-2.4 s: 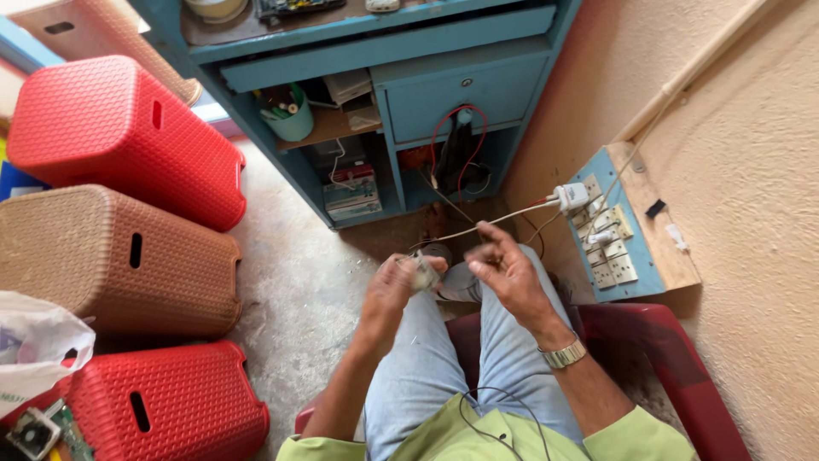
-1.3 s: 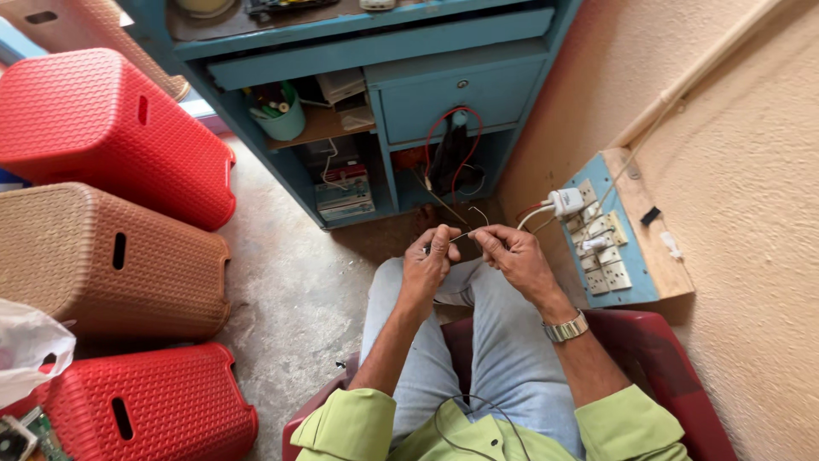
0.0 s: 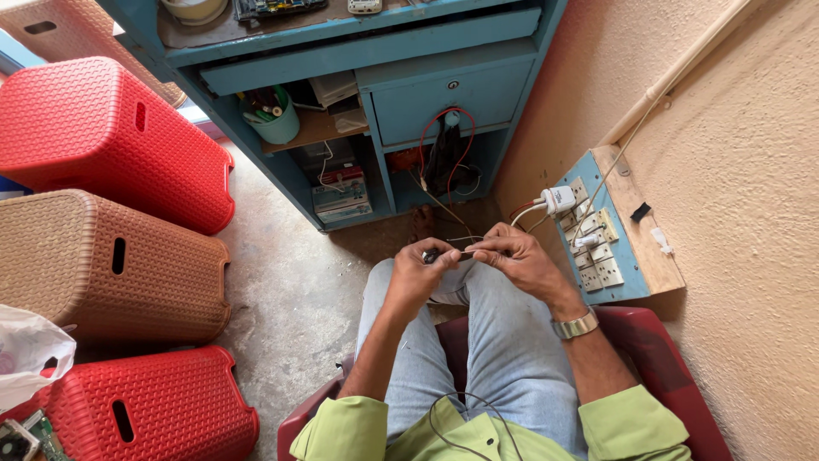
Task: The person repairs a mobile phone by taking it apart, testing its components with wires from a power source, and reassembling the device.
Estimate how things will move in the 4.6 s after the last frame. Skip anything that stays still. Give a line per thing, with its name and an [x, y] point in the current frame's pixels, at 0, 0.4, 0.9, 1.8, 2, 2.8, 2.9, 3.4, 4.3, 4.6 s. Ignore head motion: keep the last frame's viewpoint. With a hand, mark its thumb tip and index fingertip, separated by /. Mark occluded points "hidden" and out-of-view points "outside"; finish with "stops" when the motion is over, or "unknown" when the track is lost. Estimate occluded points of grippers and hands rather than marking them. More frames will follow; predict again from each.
small black phone battery: [429, 256] [429, 251] [442, 262] [450, 254] stops
white charger cable: [518, 215] [520, 215] [515, 217] [513, 219] [511, 219] [509, 223] stops
left hand: [459, 251]/[457, 254] [445, 246]/[446, 238] [431, 241]/[453, 241] [459, 258]/[469, 247] [457, 261]/[472, 248] [451, 256]/[464, 232] [452, 257]/[465, 231] [458, 261]/[466, 231] [461, 267]/[450, 224] [467, 272]/[453, 222]
right hand: [475, 261]/[468, 250] [481, 249]/[479, 250] [488, 246]/[486, 248] [485, 254]/[487, 256] [483, 258]/[484, 258] [477, 268]/[480, 267] [477, 268]/[480, 267] [477, 269]/[481, 269] [484, 253]/[476, 245] [483, 265]/[479, 251]

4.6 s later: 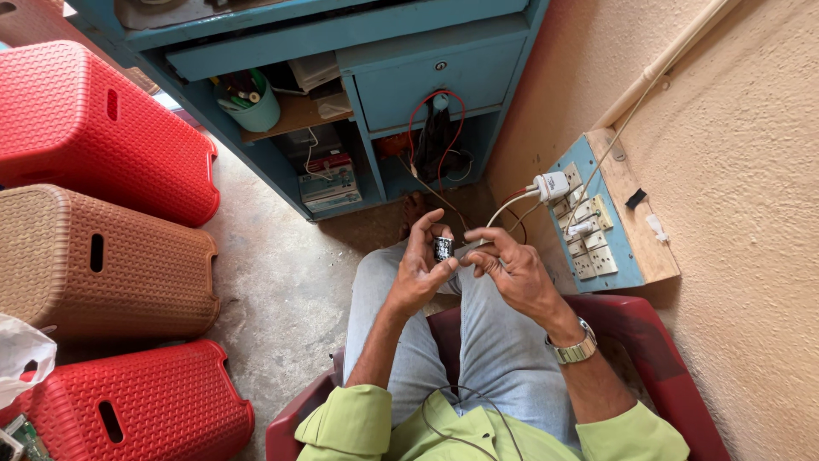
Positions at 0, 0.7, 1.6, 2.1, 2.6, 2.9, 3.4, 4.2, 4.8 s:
small black phone battery: [443, 250] [446, 250] [444, 251] [440, 260] [441, 273] [436, 269] [434, 264] [429, 257] [434, 256]
white charger cable: [495, 214] [495, 215] [493, 213] [491, 220] [492, 220] [489, 224] [489, 228] [460, 226] [473, 239]
left hand: [456, 263]/[440, 211] [461, 266]/[445, 211] [459, 266]/[447, 211] [449, 274]/[450, 250] [450, 284]/[444, 263] [446, 277]/[436, 261] [444, 272]/[433, 261] [438, 266]/[428, 252] [443, 264]/[434, 252]
right hand: [472, 255]/[468, 241] [470, 263]/[470, 255] [468, 261]/[467, 254] [487, 267]/[491, 249] [509, 332]/[509, 317] [498, 336]/[498, 319] [495, 319]/[492, 312] [360, 16]/[372, 33] [482, 263]/[470, 247]

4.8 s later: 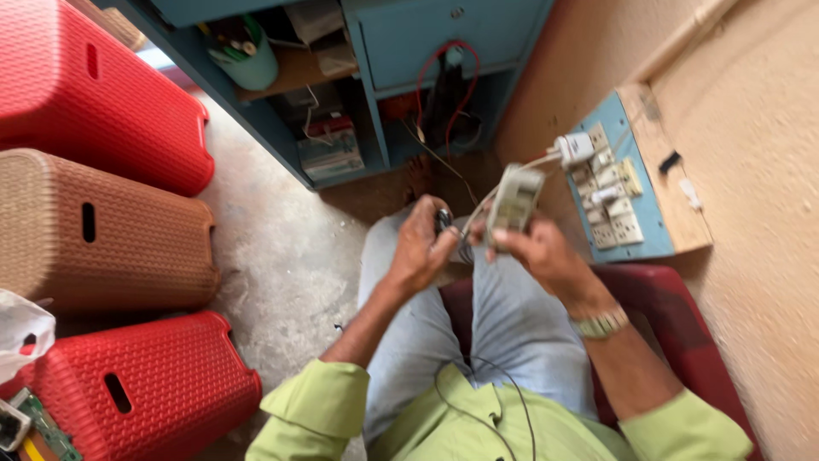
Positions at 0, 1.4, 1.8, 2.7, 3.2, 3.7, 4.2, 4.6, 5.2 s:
small black phone battery: [443, 222] [430, 234] [433, 234] [435, 236] stops
white charger cable: [484, 202] [496, 194] stops
keypad phone without back cover: [513, 207] [544, 208] [544, 206] [547, 207] [553, 212] [553, 218] [566, 217] [567, 215] [540, 238]
left hand: [452, 230]/[443, 217] [440, 241]/[432, 233] [441, 241]/[435, 235] [442, 244]/[437, 237] stops
right hand: [495, 227]/[482, 210] [556, 235]/[529, 204] [560, 236]/[530, 196] [568, 217]/[534, 192] [577, 207]/[538, 206] [585, 202]/[543, 199] [593, 197]/[551, 195] [595, 197]/[553, 195] [567, 218]/[523, 218]

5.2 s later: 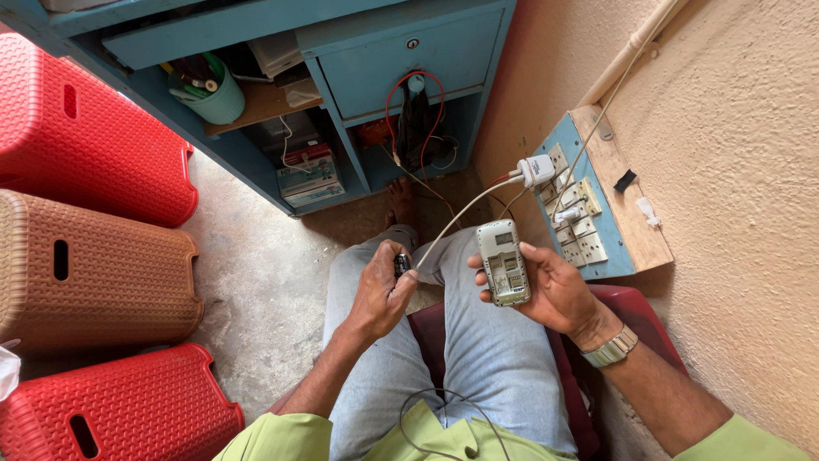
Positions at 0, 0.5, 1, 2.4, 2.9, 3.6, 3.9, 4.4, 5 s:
white charger cable: [459, 214] [453, 213] [433, 210] [460, 208] stops
keypad phone without back cover: [503, 262] [530, 255] [489, 153] [543, 244] [532, 249] [531, 241] [531, 237] [520, 244] [509, 240]
left hand: [411, 272]/[403, 266] [412, 269]/[401, 258] [416, 276]/[407, 254] [415, 269]/[405, 252] [418, 266]/[405, 249] [416, 268]/[405, 254] stops
right hand: [528, 241]/[485, 242] [520, 236]/[495, 238] [468, 145]/[484, 166] [539, 216]/[499, 225] [548, 198]/[493, 235] [555, 196]/[499, 215] [552, 195]/[496, 211] [537, 212]/[507, 215] [516, 222]/[503, 217]

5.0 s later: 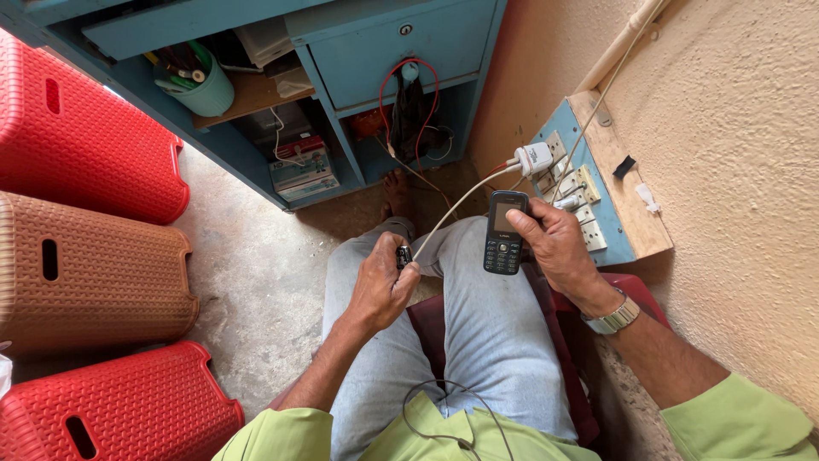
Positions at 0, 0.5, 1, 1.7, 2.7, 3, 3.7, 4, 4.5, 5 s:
small black phone battery: [404, 256] [403, 255] [404, 257] [429, 247] stops
keypad phone without back cover: [505, 233] [503, 232] [542, 242] [518, 248] [492, 234] [491, 236] [491, 240] [488, 240] [493, 239] [496, 242]
left hand: [412, 263]/[403, 254] [412, 263]/[402, 252] [412, 264]/[402, 254] [429, 252]/[435, 243] [430, 256]/[436, 248] [430, 257]/[436, 249] stops
right hand: [513, 215]/[500, 210] [516, 212]/[499, 213] [547, 200]/[496, 206] [529, 202]/[490, 210] [502, 246]/[482, 206] [496, 236]/[478, 210] [500, 241]/[478, 214] [498, 251]/[478, 212] [501, 238]/[482, 213] [505, 240]/[483, 220]

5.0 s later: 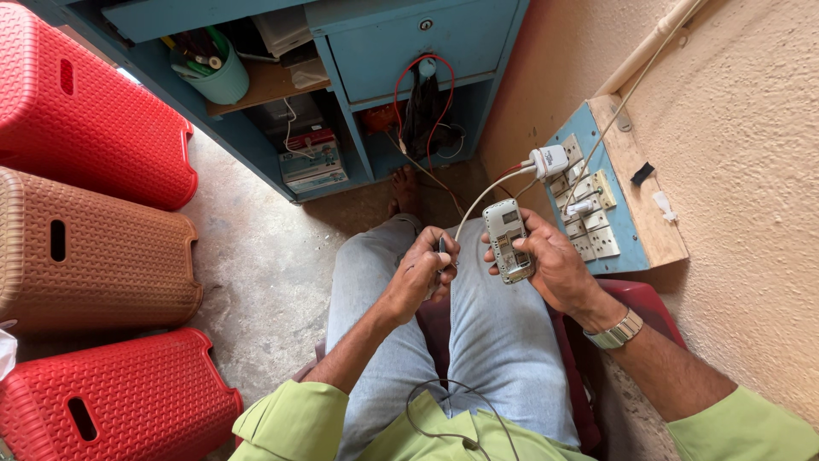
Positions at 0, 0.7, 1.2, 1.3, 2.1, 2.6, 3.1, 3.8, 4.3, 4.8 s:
right hand: [519, 239]/[497, 218] [522, 242]/[501, 228] [522, 243]/[495, 221] [522, 243]/[493, 221] [523, 246]/[501, 229] [525, 247]/[502, 232] [523, 246]/[505, 243] [509, 249]/[490, 223] [507, 249]/[488, 223] [513, 233]/[492, 217]

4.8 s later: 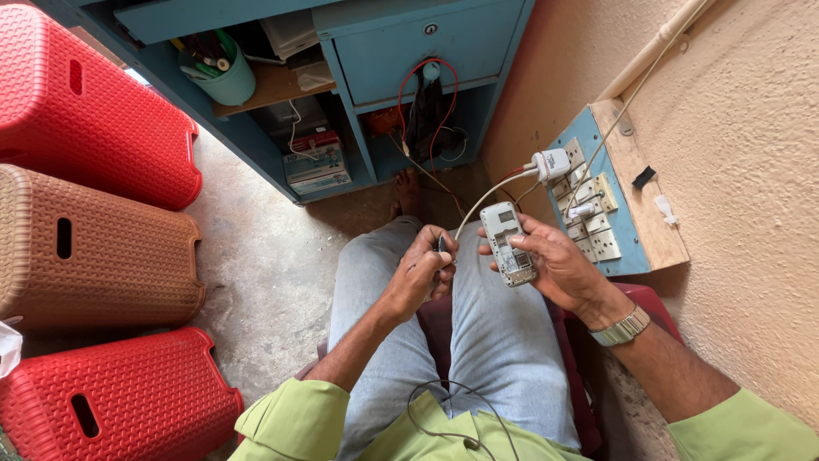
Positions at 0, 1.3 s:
keypad phone without back cover: [508, 243] [528, 254]
right hand: [513, 235]/[493, 219] [507, 251]/[502, 244]

